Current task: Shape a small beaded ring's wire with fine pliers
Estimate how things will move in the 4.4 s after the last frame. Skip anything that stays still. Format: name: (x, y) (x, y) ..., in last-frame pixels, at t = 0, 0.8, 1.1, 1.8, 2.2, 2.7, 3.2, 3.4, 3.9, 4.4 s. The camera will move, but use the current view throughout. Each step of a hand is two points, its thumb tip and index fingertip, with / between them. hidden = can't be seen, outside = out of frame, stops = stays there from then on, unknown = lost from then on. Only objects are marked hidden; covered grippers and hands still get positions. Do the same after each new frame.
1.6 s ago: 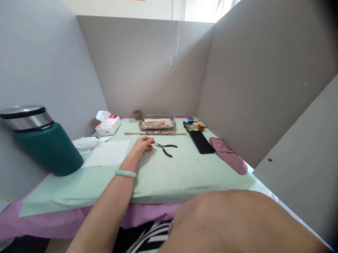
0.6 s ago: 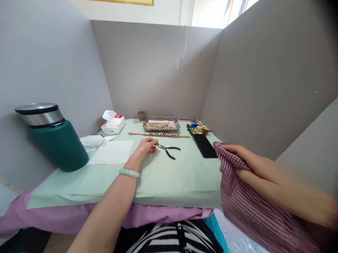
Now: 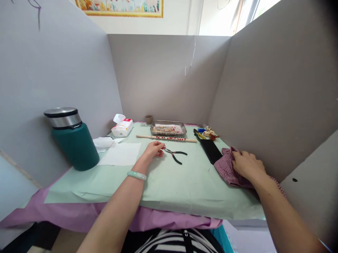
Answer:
red checked cloth: (240, 172) (257, 179) stops
right hand: (231, 157)/(231, 154) (220, 154)/(216, 149) (172, 140)/(169, 141) (168, 145)/(167, 146) stops

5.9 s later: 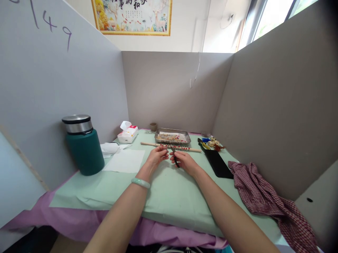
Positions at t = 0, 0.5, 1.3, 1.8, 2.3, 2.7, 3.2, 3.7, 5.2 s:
right hand: (175, 153)/(171, 154) (173, 156)/(172, 153) (174, 157)/(171, 157) (176, 158)/(174, 161) (175, 157)/(172, 156) stops

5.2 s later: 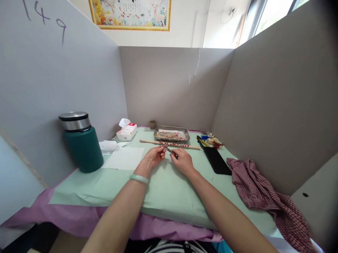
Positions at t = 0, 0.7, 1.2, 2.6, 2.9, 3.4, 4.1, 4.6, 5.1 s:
black-handled fine pliers: (173, 153) (172, 152) (172, 153) (172, 152) (172, 151) (172, 154) (170, 152) (188, 147) (172, 153)
right hand: (172, 155)/(170, 153) (172, 155)/(170, 152) (171, 155)/(168, 155) (171, 154)/(170, 157) (172, 153)/(170, 156) (171, 153)/(168, 156) (171, 154)/(168, 157) (184, 143)/(177, 146) (171, 154)/(171, 153)

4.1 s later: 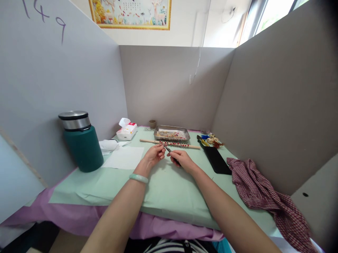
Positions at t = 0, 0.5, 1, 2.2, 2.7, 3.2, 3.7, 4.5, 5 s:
black-handled fine pliers: (171, 152) (188, 146) (172, 152) (171, 152) (170, 153) (169, 152) (169, 152) stops
left hand: (165, 146)/(167, 146) (168, 150)/(170, 149) (165, 147)/(164, 147) (165, 149)/(166, 152) (161, 151)/(162, 154) (164, 151)/(165, 153) (165, 148)/(164, 149) (165, 149)/(165, 151) (167, 151)/(167, 154)
right hand: (171, 154)/(169, 157) (184, 142)/(177, 146) (171, 154)/(171, 152) (172, 154)/(173, 155) (174, 156)/(172, 155) (172, 154)/(172, 154) stops

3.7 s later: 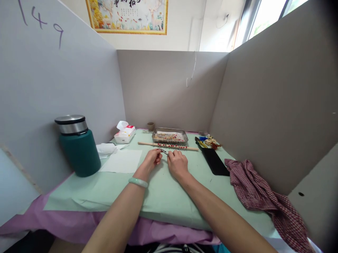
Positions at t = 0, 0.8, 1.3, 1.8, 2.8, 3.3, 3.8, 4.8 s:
black-handled fine pliers: (167, 154) (168, 155) (170, 153) (170, 154) (168, 151) (169, 151) (175, 151) (175, 150)
small beaded wire ring: (161, 150) (163, 152) (163, 154) (162, 149) (158, 149) (164, 150) (168, 150) (167, 152)
left hand: (163, 150)/(162, 152) (163, 151)/(163, 153) (165, 153)/(165, 156) (164, 151)/(163, 152) (159, 148)/(162, 150) (163, 154)/(165, 150) (166, 157)/(170, 151) (170, 156)/(170, 157)
right hand: (169, 157)/(169, 155) (170, 156)/(170, 156) (171, 155)/(170, 154) (171, 156)/(170, 153) (172, 154)/(170, 153) (172, 154)/(170, 152) (174, 153)/(170, 152) (175, 151)/(172, 150)

